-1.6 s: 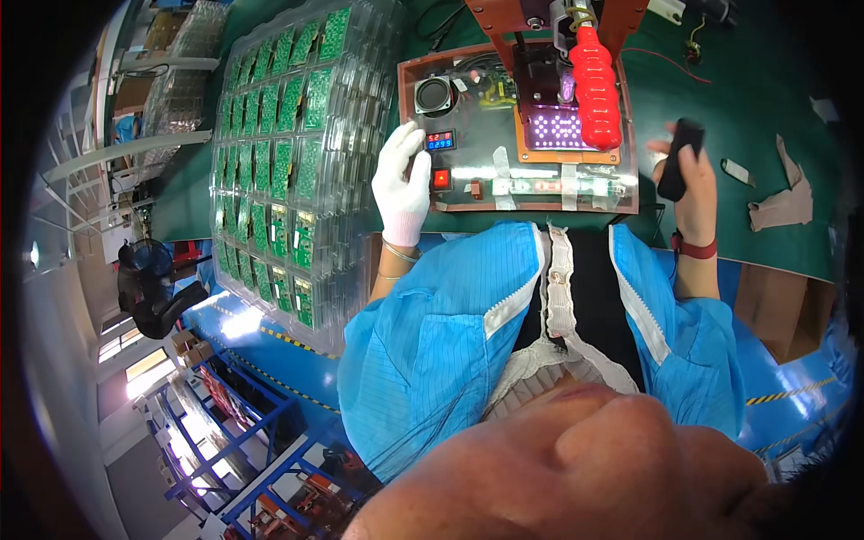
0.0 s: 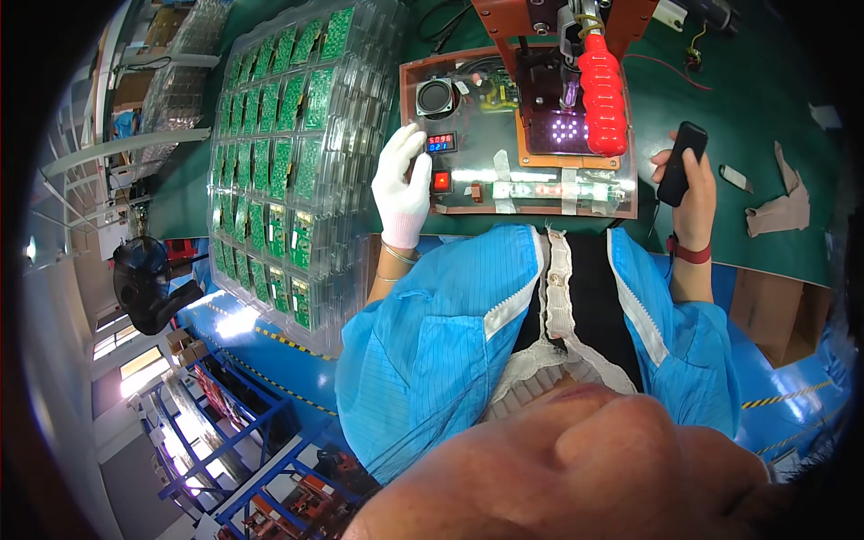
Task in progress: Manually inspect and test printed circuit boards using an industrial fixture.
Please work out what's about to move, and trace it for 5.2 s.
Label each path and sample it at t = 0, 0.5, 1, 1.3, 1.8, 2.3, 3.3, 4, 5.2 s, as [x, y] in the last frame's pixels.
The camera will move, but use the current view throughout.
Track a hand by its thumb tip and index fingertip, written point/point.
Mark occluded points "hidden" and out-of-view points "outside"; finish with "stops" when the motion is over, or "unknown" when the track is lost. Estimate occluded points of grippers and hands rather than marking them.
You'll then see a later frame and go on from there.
black corded handheld controller: [682, 162] [681, 152] [694, 152] [684, 150] [685, 158] [686, 158] [688, 159] [593, 231] [602, 223]
right hand: [683, 153]/[668, 131] [680, 154]/[680, 124] [684, 151]/[691, 119] [680, 155]/[687, 122] [680, 163]/[686, 128] unknown

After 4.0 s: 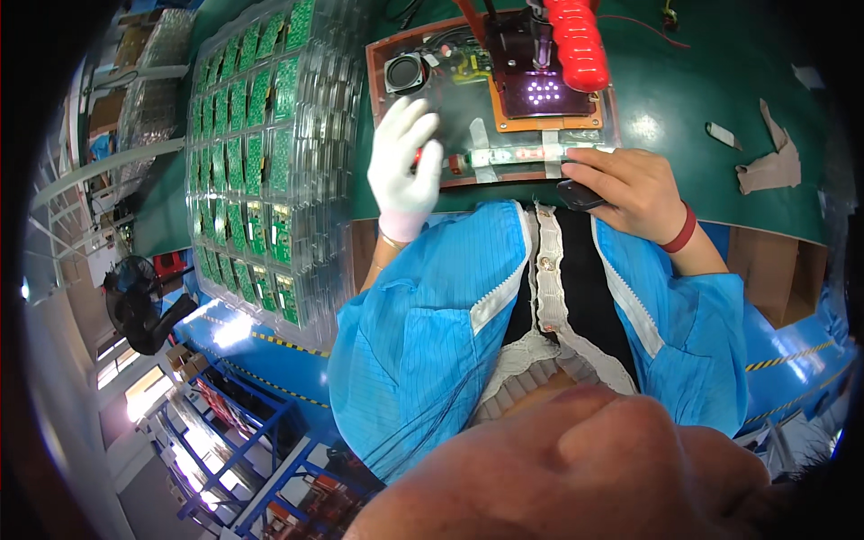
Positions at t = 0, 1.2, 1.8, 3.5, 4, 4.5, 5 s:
black corded handheld controller: [581, 194] [589, 186] [588, 181] [548, 196] [550, 198] [558, 200] [554, 194]
left hand: [432, 143]/[432, 117] [495, 177]/[504, 156] [483, 175]/[486, 155] stops
right hand: [587, 191]/[570, 163] [581, 186]/[579, 155] [582, 190]/[578, 157] [583, 183]/[543, 151] [584, 193]/[545, 152] [590, 201]/[551, 159] [582, 199]/[549, 151]

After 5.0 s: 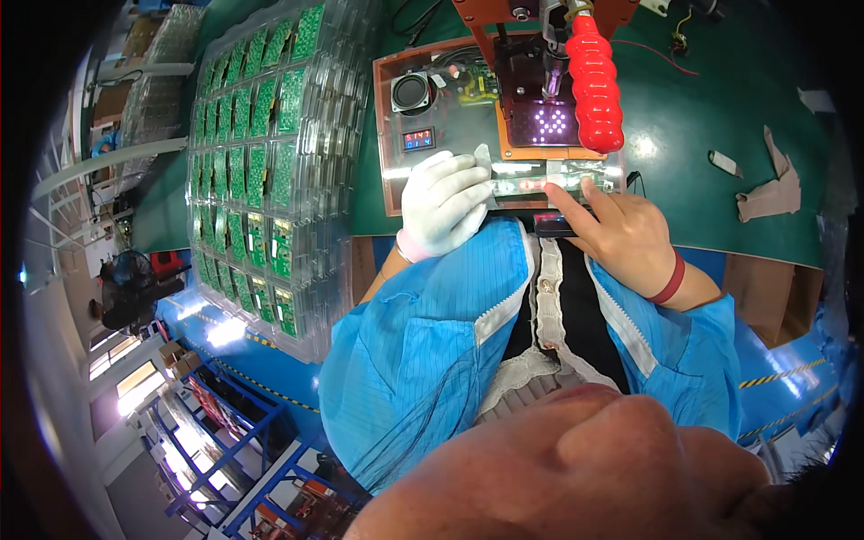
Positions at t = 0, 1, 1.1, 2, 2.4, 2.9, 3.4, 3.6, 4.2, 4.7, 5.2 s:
black corded handheld controller: [553, 224] [570, 223] [608, 200] [659, 165] [671, 176] [675, 170] [668, 166] [671, 167] [669, 156] stops
left hand: [487, 200]/[491, 188] [488, 207]/[485, 196] [502, 193]/[496, 183] [492, 199]/[487, 189] [471, 194]/[474, 183] stops
right hand: [581, 228]/[552, 182] [584, 224]/[568, 178] [592, 215]/[594, 166] [684, 149]/[642, 131] [692, 152]/[654, 162] [697, 150]/[660, 159] [691, 143]/[653, 150] [691, 145]/[653, 151] [686, 144]/[658, 119] stops

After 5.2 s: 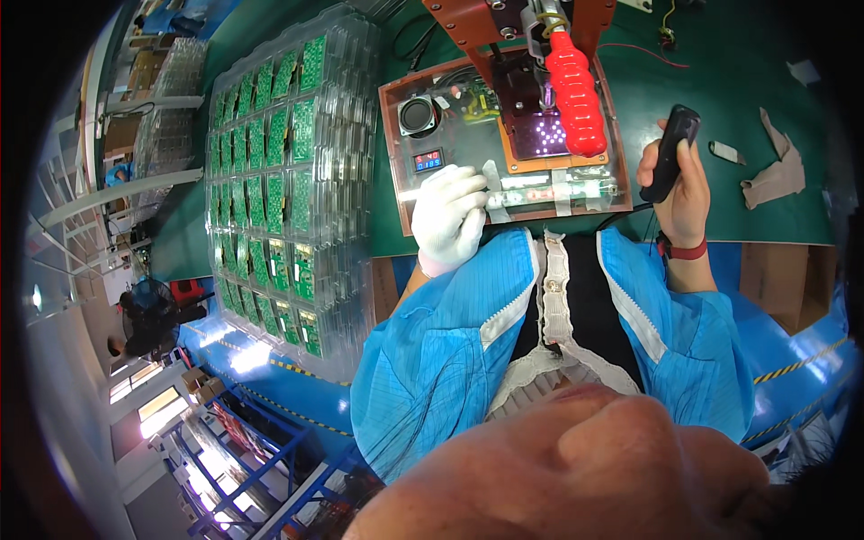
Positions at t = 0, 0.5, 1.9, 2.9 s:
black corded handheld controller: [670, 153] [674, 154] [643, 209] hidden
left hand: [486, 208]/[490, 199] [490, 206]/[489, 199] [415, 192]/[392, 159] [488, 183]/[492, 140]
right hand: [682, 143]/[653, 118] [691, 140]/[657, 115] [625, 220]/[618, 186] unknown

